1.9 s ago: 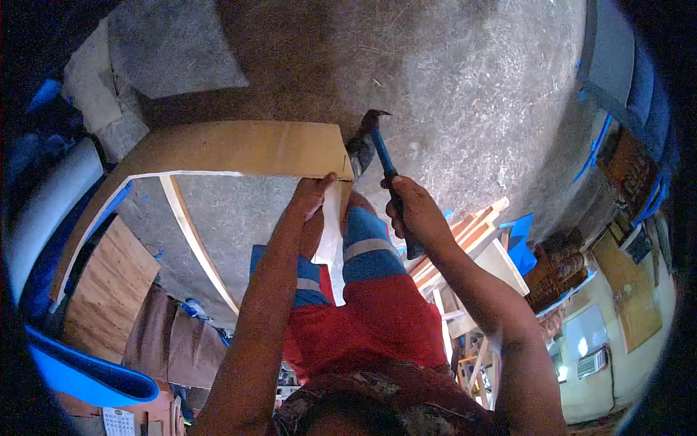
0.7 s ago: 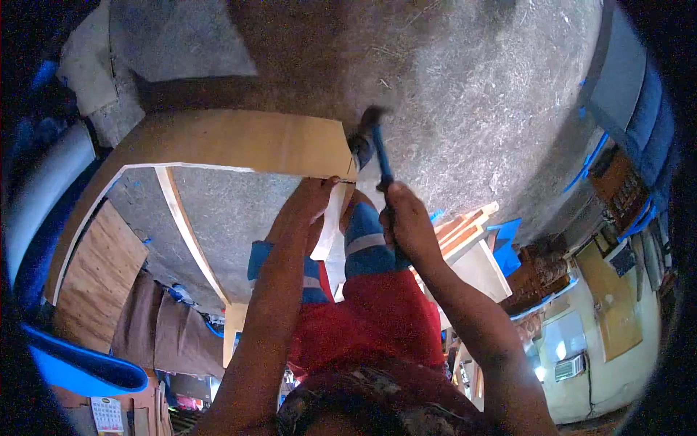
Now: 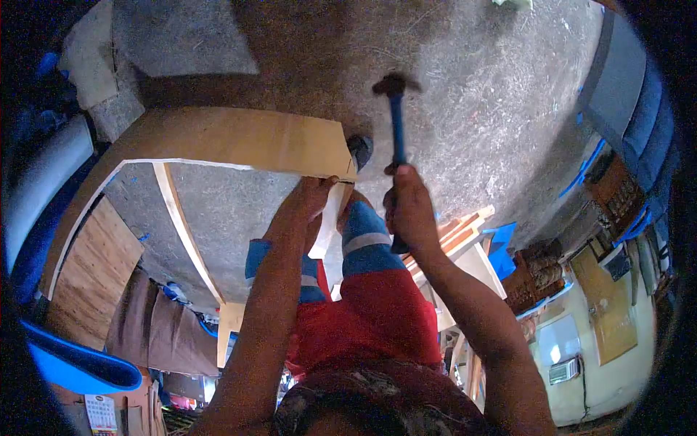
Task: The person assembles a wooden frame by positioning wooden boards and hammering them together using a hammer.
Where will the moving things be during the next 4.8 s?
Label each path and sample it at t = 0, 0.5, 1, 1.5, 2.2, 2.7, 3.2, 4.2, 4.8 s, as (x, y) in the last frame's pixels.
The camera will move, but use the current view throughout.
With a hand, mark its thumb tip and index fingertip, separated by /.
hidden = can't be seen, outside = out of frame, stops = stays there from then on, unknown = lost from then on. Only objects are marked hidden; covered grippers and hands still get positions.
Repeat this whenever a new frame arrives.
claw hammer with blue handle: (399, 140) (396, 141) (377, 183) (399, 162) (396, 176) (370, 178) (415, 136) (383, 179) (390, 169)
right hand: (398, 172)/(383, 185) (405, 164)/(390, 179) (394, 185)/(387, 199) (405, 191)/(390, 202) (396, 210)/(391, 212) (382, 190)/(374, 207) (419, 163)/(399, 187) (395, 187)/(393, 214) (396, 183)/(395, 205)

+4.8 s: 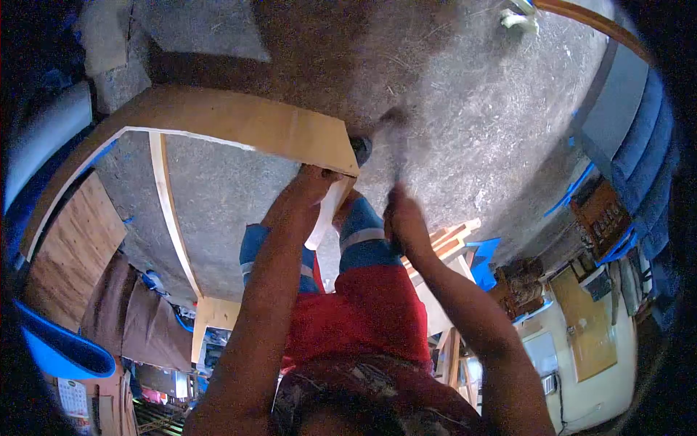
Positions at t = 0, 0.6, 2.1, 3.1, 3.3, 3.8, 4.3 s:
claw hammer with blue handle: (399, 163) (388, 180) (383, 215) (371, 212) (363, 227) (394, 203) (368, 187)
wooden frame with curved plywood panel: (236, 118) (237, 119) (252, 120) (253, 123) (253, 122) (241, 119) (237, 117)
left hand: (340, 173)/(338, 156) (341, 173)/(337, 157) (347, 189)/(342, 175) (349, 193)/(347, 172) (350, 195)/(347, 168) (349, 175)/(337, 164) (346, 189)/(350, 178)
right hand: (404, 177)/(399, 199) (391, 197)/(384, 229) (396, 235)/(397, 226) (380, 230)/(384, 222) (381, 235)/(382, 227) (392, 221)/(393, 225) (356, 222)/(367, 200)

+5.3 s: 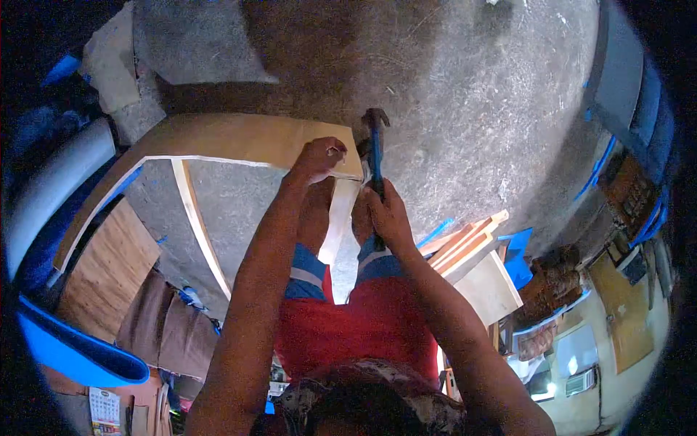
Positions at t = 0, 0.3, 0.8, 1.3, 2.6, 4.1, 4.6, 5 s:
claw hammer with blue handle: (377, 161) (376, 176) (386, 145) (389, 174) (422, 96) (459, 56) (391, 151) (372, 166)
wooden frame with curved plywood panel: (242, 138) (242, 138) (242, 138) (223, 134) (239, 134) (236, 133) (242, 136) (242, 136)
left hand: (343, 155)/(343, 154) (346, 162)/(344, 161) (347, 161)/(344, 163) (327, 163)/(326, 175) (321, 167)/(316, 174) (318, 157)/(316, 171) (338, 175)/(342, 170) (357, 190)/(360, 184)
right hand: (369, 189)/(372, 187) (375, 194)/(372, 202) (385, 170)/(375, 185) (386, 196)/(377, 214) (417, 121)/(403, 149) (434, 102)/(413, 135) (373, 183)/(380, 196) (362, 197)/(369, 208)

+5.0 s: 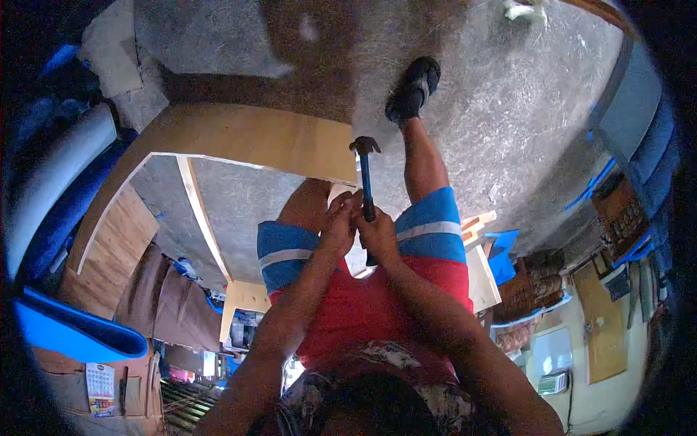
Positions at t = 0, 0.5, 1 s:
claw hammer with blue handle: (366, 182) (383, 179) (370, 190)
left hand: (351, 200)/(354, 193) (345, 170)/(346, 168) (346, 175)/(345, 172)
right hand: (355, 211)/(360, 219) (373, 204)/(373, 211) (378, 201)/(367, 224)

